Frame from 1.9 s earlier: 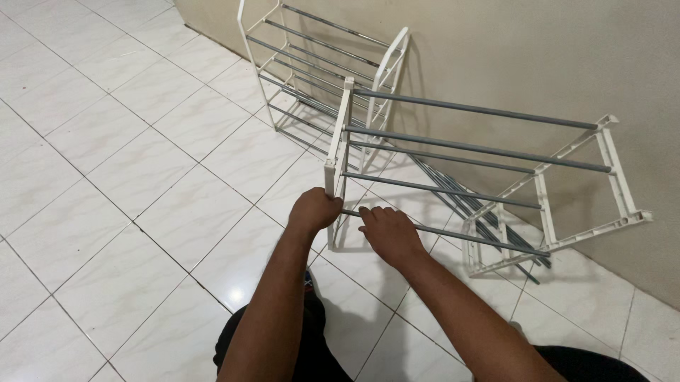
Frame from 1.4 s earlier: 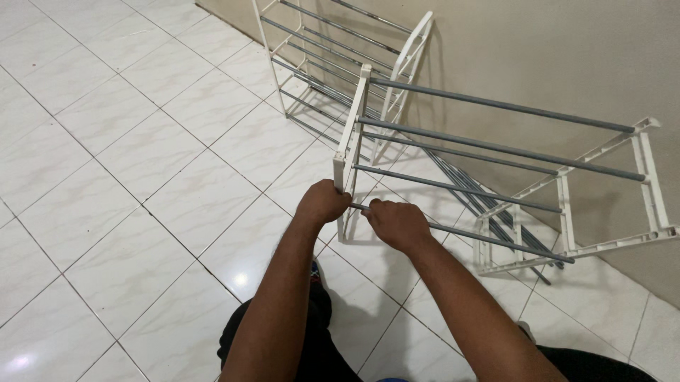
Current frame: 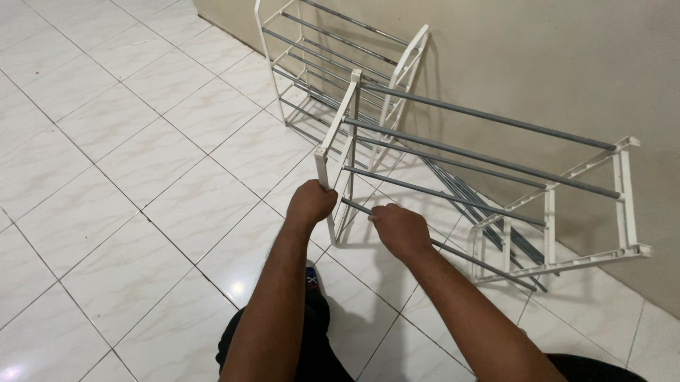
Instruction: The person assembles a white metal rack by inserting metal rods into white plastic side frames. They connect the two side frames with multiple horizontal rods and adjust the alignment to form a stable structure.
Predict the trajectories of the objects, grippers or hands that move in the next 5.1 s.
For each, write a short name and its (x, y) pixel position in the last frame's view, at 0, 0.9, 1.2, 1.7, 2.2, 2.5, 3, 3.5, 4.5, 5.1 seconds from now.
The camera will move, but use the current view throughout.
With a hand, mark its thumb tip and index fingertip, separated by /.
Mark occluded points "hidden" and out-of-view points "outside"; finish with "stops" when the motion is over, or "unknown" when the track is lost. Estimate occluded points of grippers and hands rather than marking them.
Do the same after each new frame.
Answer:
white plastic rack with gray rods and square feet: (467, 186) (422, 168) (411, 169) (415, 164) (415, 164) (415, 164) (415, 164) (415, 164) (418, 169) (385, 170)
gray metal rod: (439, 245) (481, 219) (530, 204) (647, 229) (561, 229) (532, 238) hidden hidden hidden hidden
gray metal rod: (482, 158) (437, 139) (426, 136) (429, 141) (429, 141) (429, 141) (429, 141) (429, 141) (435, 144) (396, 159)
left hand: (332, 193)/(328, 199) (314, 185)/(299, 195) (357, 208)/(331, 220) (423, 231)/(408, 221) (439, 246)/(429, 232) (433, 248)/(423, 235) (440, 247)/(429, 237) (446, 237)/(435, 226) (472, 196)/(471, 185) (516, 179)/(523, 165)
right hand: (373, 219)/(378, 221) (455, 181)/(459, 180) (533, 164)/(530, 162) (678, 192)/(672, 190) (580, 230)/(576, 231) (543, 243)/(543, 243) (507, 257)/(498, 254) (515, 240)/(505, 238) (583, 180)/(552, 180) (531, 184)/(511, 172)

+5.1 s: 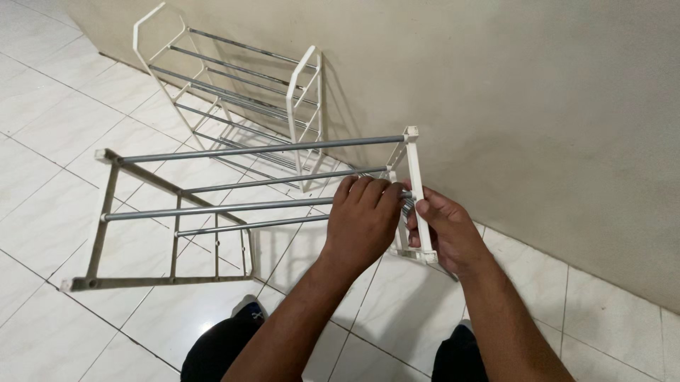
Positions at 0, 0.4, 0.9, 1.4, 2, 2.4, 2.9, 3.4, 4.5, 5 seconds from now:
white plastic rack with gray rods and square feet: (271, 210) (270, 213) (271, 216) (280, 206) (278, 213) (284, 211) (282, 213) (286, 204) (340, 215) (330, 220)
gray metal rod: (258, 206) (258, 213) (259, 217) (273, 196) (269, 208) (276, 201) (274, 204) (281, 193) (333, 200) (302, 192)
left hand: (396, 202)/(398, 188) (401, 209)/(401, 201) (411, 210)/(400, 204) (405, 214)/(407, 206) (417, 221)/(404, 217) (420, 223)/(407, 212) (422, 224)/(405, 219) (415, 226)/(401, 220) (256, 187)/(242, 179) (182, 170)/(184, 161)
right hand: (420, 199)/(405, 187) (416, 208)/(400, 193) (418, 211)/(401, 195) (423, 206)/(406, 202) (424, 206)/(410, 196) (425, 205)/(411, 200) (428, 207)/(414, 199) (426, 205)/(410, 195) (474, 214)/(475, 214) (429, 205)/(444, 173)

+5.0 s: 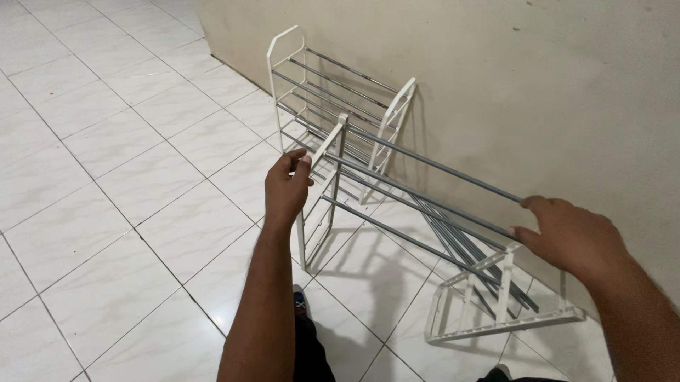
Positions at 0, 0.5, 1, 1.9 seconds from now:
white plastic rack with gray rods and square feet: (414, 228) (440, 244) stops
gray metal rod: (414, 193) (458, 222) stops
left hand: (307, 156)/(305, 151) (309, 169)/(322, 172) (317, 176)/(326, 179) (316, 175)/(326, 180)
right hand: (513, 234)/(529, 210) (347, 200)/(354, 184) (338, 186)/(341, 183) (336, 184)/(344, 185)

